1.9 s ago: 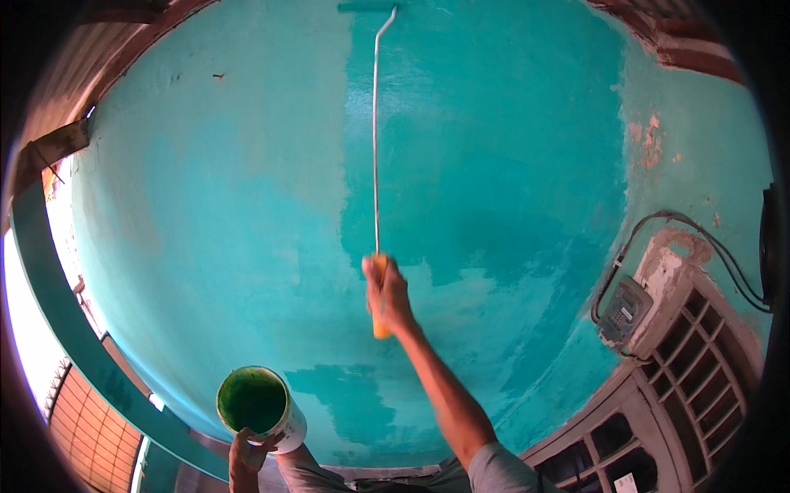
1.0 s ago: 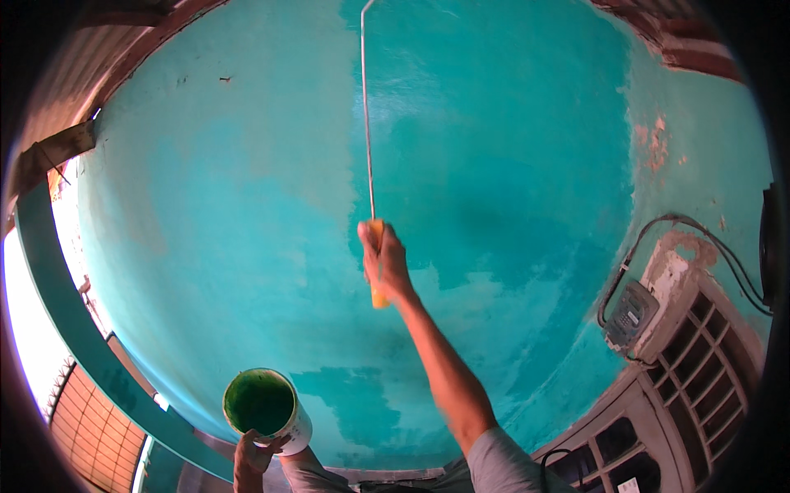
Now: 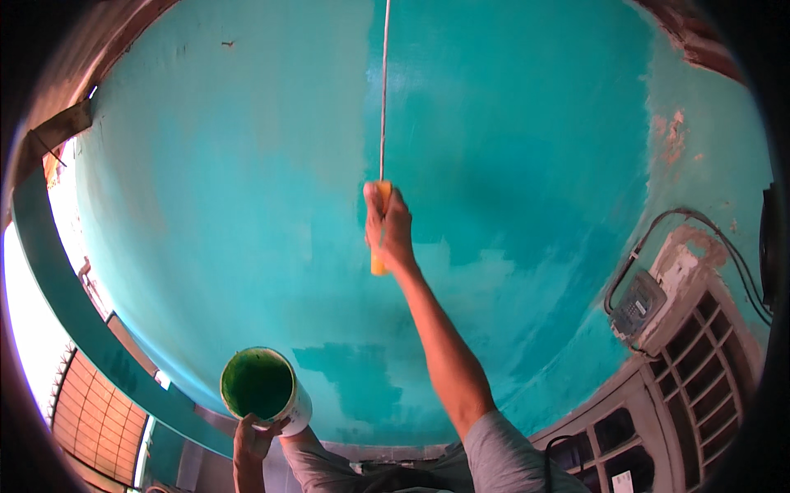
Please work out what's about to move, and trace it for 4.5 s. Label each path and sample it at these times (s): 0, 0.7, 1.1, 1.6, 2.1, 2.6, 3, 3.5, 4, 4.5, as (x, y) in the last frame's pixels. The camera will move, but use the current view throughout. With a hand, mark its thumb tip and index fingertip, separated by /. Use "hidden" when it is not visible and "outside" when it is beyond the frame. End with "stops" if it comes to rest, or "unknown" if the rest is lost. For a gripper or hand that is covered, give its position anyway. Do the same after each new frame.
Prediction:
long paint roller with orange handle: (384, 101) (371, 333) (367, 354) (342, 320) (392, 364) (418, 379) (431, 376) (448, 371) (437, 377) (416, 376)
white bucket of green paint: (264, 389) (259, 395) (262, 392) (264, 390) (263, 396) (286, 377) hidden hidden hidden (309, 354)
left hand: (267, 420)/(266, 406) (253, 424)/(258, 414) (255, 419)/(261, 410) (252, 414)/(257, 408) (249, 414)/(253, 408) (275, 396)/(279, 388) (296, 387)/(301, 380) (309, 382)/(314, 374) (300, 389)/(305, 380) (293, 397)/(299, 386)
right hand: (366, 190)/(372, 199) (372, 408)/(377, 404) (371, 420)/(377, 415) (351, 392)/(359, 394) (447, 429)/(454, 429) (461, 467)/(472, 460) (468, 463)/(480, 459) (472, 464)/(484, 461) (466, 465)/(479, 459) (458, 466)/(471, 456)

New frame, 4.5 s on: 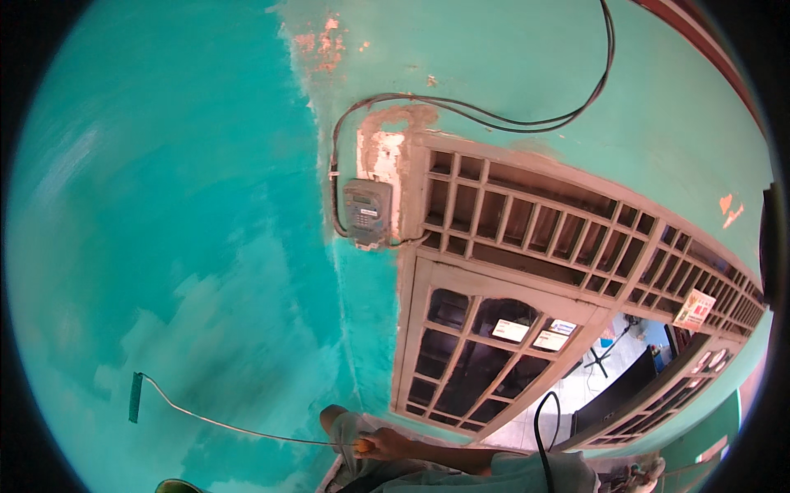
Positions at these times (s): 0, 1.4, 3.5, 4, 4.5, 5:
long paint roller with orange handle: (244, 430) (263, 446) (274, 430) (229, 434) (207, 449) (220, 446)
white bucket of green paint: (179, 487) outside outside outside stops
right hand: (358, 457)/(357, 439) (362, 402)/(359, 386) (344, 380)/(336, 363) (282, 366)/(264, 345) (234, 391)/(222, 368) (263, 374)/(246, 357)

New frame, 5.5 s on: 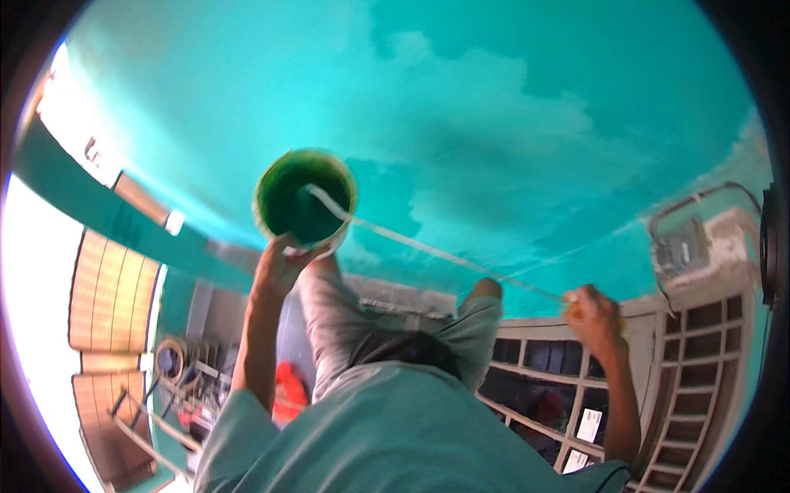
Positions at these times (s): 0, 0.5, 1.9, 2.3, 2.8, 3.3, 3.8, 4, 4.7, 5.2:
long paint roller with orange handle: (459, 261) (463, 237) hidden hidden (734, 214) (717, 214) (742, 191) (729, 198) (743, 220) (742, 232)
right hand: (565, 312)/(576, 299) (530, 344)/(542, 337) (737, 201)/(736, 209) (738, 196)/(738, 205) (683, 217)/(688, 223) (664, 221)/(667, 227) (696, 197)/(695, 204) (688, 204)/(685, 211) (699, 230)/(696, 232) (700, 243)/(697, 245)

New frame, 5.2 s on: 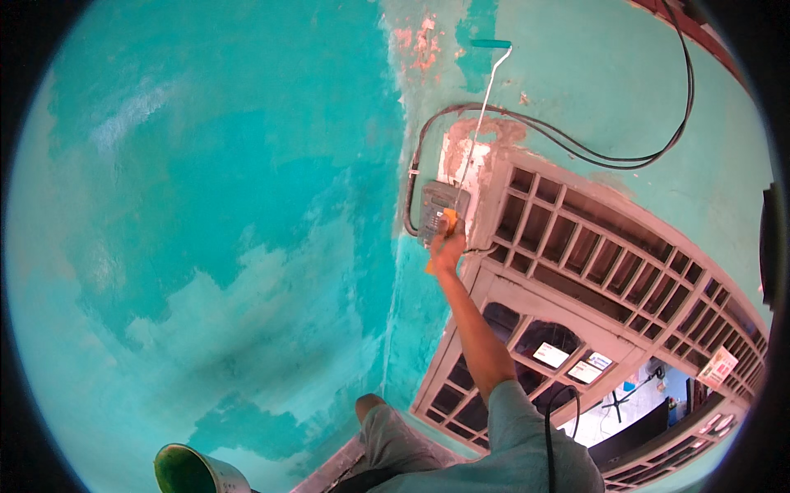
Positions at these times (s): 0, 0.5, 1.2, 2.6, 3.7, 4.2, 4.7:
long paint roller with orange handle: (472, 153) (476, 128) (465, 96) (451, 59) (429, 168) (443, 221) (459, 317)
white bucket of green paint: hidden hidden hidden (197, 473) (199, 477) (197, 471) (246, 453)
right hand: (448, 212)/(450, 213) (454, 187)/(460, 189) (439, 155)/(448, 158) (430, 120)/(433, 129) (396, 233)/(404, 232) (413, 299)/(419, 293) (449, 396)/(453, 392)

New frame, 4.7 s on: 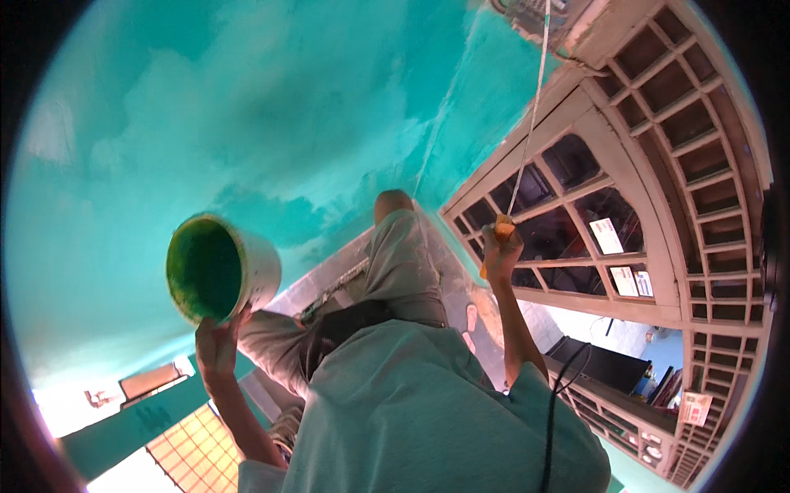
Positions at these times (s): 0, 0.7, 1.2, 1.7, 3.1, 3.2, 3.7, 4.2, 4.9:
long paint roller with orange handle: (531, 129) (503, 170) (512, 183) (575, 188) (518, 200) (511, 202) (504, 205) (506, 243) (485, 245)
white bucket of green paint: (220, 270) (321, 206) (379, 166) (413, 168) (380, 187) (378, 190) (378, 193) (379, 191) (350, 176)
left hand: (220, 310)/(224, 296) (303, 248)/(318, 236) (352, 202)/(365, 197) (384, 196)/(391, 191) (361, 224)/(359, 202) (359, 226)/(358, 202) (359, 229)/(359, 201) (360, 227)/(365, 212) (335, 206)/(342, 191)
right hand: (485, 226)/(491, 222) (509, 259)/(517, 260) (522, 263)/(528, 261) (598, 290)/(606, 291) (623, 255)/(632, 239) (619, 253)/(628, 235) (606, 242)/(615, 227) (584, 304)/(593, 285) (553, 320)/(569, 305)

